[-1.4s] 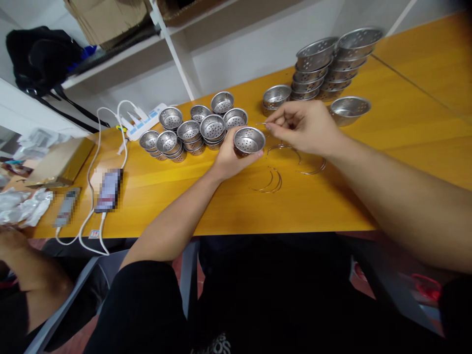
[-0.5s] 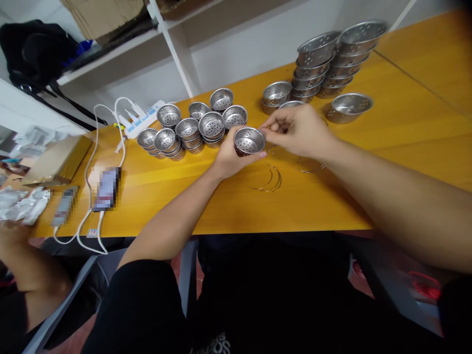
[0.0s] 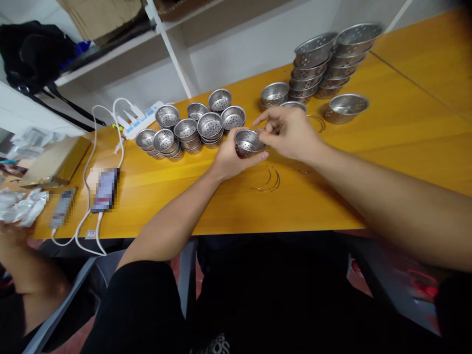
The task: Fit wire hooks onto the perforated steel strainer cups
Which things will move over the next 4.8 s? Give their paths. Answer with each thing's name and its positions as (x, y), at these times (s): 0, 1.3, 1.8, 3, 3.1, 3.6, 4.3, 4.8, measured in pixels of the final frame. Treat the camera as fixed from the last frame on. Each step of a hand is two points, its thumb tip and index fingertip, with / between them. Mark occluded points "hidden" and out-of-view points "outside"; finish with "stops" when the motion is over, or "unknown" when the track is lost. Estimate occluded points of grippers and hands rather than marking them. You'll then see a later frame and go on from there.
perforated steel strainer cup: (249, 143) (247, 141) (244, 140) (233, 113) stops
perforated steel strainer cup: (294, 105) (294, 105) (294, 105) (294, 105) (292, 108) (286, 115) (248, 142) (250, 142)
curved wire hook: (255, 133) (253, 135) (249, 140) hidden hidden hidden hidden hidden
left hand: (267, 156)/(249, 131) (261, 152)/(247, 128) (261, 154)/(246, 128) (264, 161)/(262, 152) (264, 161)/(262, 152) (263, 160)/(260, 151) (261, 153)/(248, 127) (263, 155)/(250, 126)
right hand: (250, 139)/(252, 132) (251, 141)/(258, 134) (250, 159)/(248, 149) (234, 123)/(237, 116) (240, 116)/(241, 105) (290, 125)/(288, 122) (272, 136)/(271, 131) (285, 145)/(285, 147)

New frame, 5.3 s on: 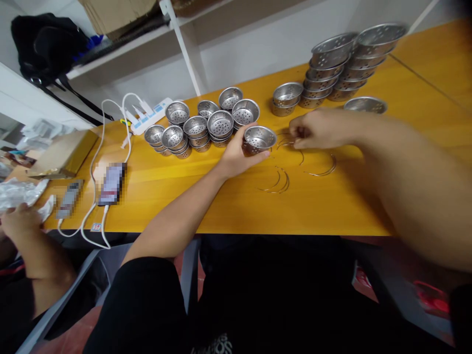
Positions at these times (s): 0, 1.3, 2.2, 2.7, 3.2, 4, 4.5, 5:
curved wire hook: (287, 144) (278, 110) (264, 117) (265, 121) (264, 120) (266, 126) (265, 129) (261, 136)
right hand: (294, 143)/(296, 141) (280, 114)/(271, 113) (262, 126)/(267, 123) (261, 131)/(264, 128) (261, 129)/(267, 125) (256, 135)/(264, 131) (264, 138)/(262, 134) (257, 143)/(262, 141)

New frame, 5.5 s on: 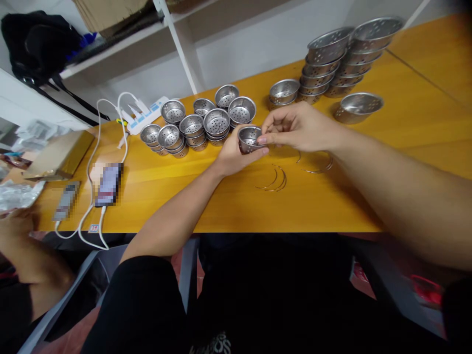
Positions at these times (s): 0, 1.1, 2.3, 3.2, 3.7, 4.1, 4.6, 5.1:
perforated steel strainer cup: (251, 139) (251, 137) (265, 119) stops
perforated steel strainer cup: (284, 90) (284, 90) (284, 90) (288, 92) (290, 92) (278, 92) (255, 138) (259, 143)
left hand: (266, 152)/(255, 128) (266, 153)/(253, 122) (265, 153)/(262, 141) (266, 153)/(262, 142) (265, 153)/(262, 142) (263, 148)/(257, 128) (265, 152)/(254, 126) (269, 154)/(260, 134)
right hand: (255, 149)/(263, 140) (257, 151)/(254, 144) (273, 112)/(273, 96) (286, 109)/(286, 107) (279, 110)/(290, 105) (271, 108)/(285, 104) (289, 128)/(284, 125) (278, 146)/(275, 145)

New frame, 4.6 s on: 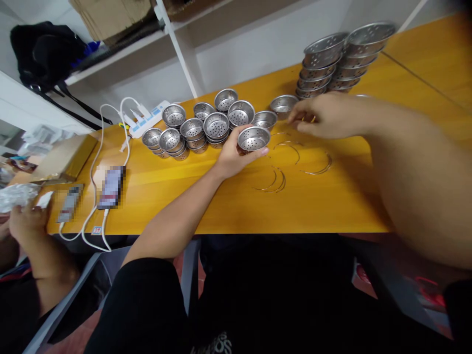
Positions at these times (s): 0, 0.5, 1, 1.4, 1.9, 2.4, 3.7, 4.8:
curved wire hook: hidden hidden hidden (274, 154) (279, 154) (279, 146) (274, 120) (259, 127)
curved wire hook: (283, 183) (283, 183) (283, 183) (290, 167) stops
left hand: (264, 154)/(253, 128) (267, 156)/(258, 136) (265, 151)/(260, 135) (265, 150)/(260, 135) (267, 153)/(260, 137) (267, 155)/(261, 137) (263, 160)/(251, 132) (259, 156)/(249, 129)
right hand: (287, 130)/(282, 127) (276, 147)/(273, 147) (270, 171)/(281, 160) (283, 154)/(281, 155) (285, 153)/(286, 152) (282, 146)/(279, 149) (275, 117)/(271, 118) (254, 133)/(265, 131)

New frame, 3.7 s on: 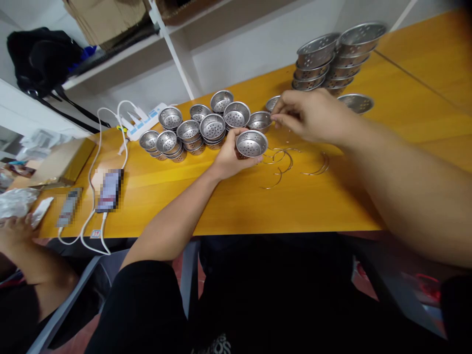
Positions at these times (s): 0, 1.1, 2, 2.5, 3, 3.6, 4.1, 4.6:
curved wire hook: (271, 120) (256, 128) (253, 133) (252, 133) (253, 133) (250, 137) stops
right hand: (272, 117)/(268, 119) (251, 134)/(263, 132) (255, 141)/(260, 136) (253, 142)/(260, 137) (251, 138)/(258, 135) (246, 143)/(251, 141) (243, 151)/(256, 142) (238, 152)/(254, 143)

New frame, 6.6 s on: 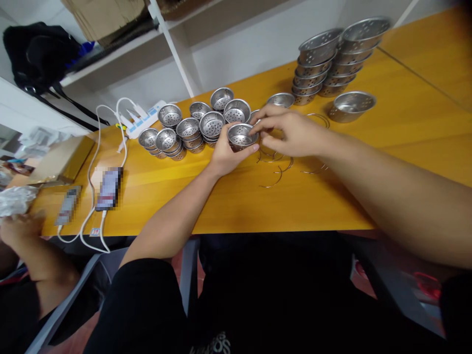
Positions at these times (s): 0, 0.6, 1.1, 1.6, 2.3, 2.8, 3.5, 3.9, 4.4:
perforated steel strainer cup: (243, 137) (242, 139) (277, 85) (272, 96) (272, 94) (272, 92) (264, 110) (268, 106) (261, 112)
left hand: (258, 148)/(240, 125) (258, 153)/(242, 127) (260, 148)/(246, 128) (257, 147)/(250, 134) (261, 157)/(257, 151) stops
right hand: (253, 146)/(250, 142) (252, 149)/(247, 148) (273, 103)/(278, 94) (270, 107)/(273, 99) (274, 98)/(277, 98) (287, 88)/(279, 100) (266, 100)/(262, 109) (264, 112)/(268, 109) (257, 124)/(259, 115)

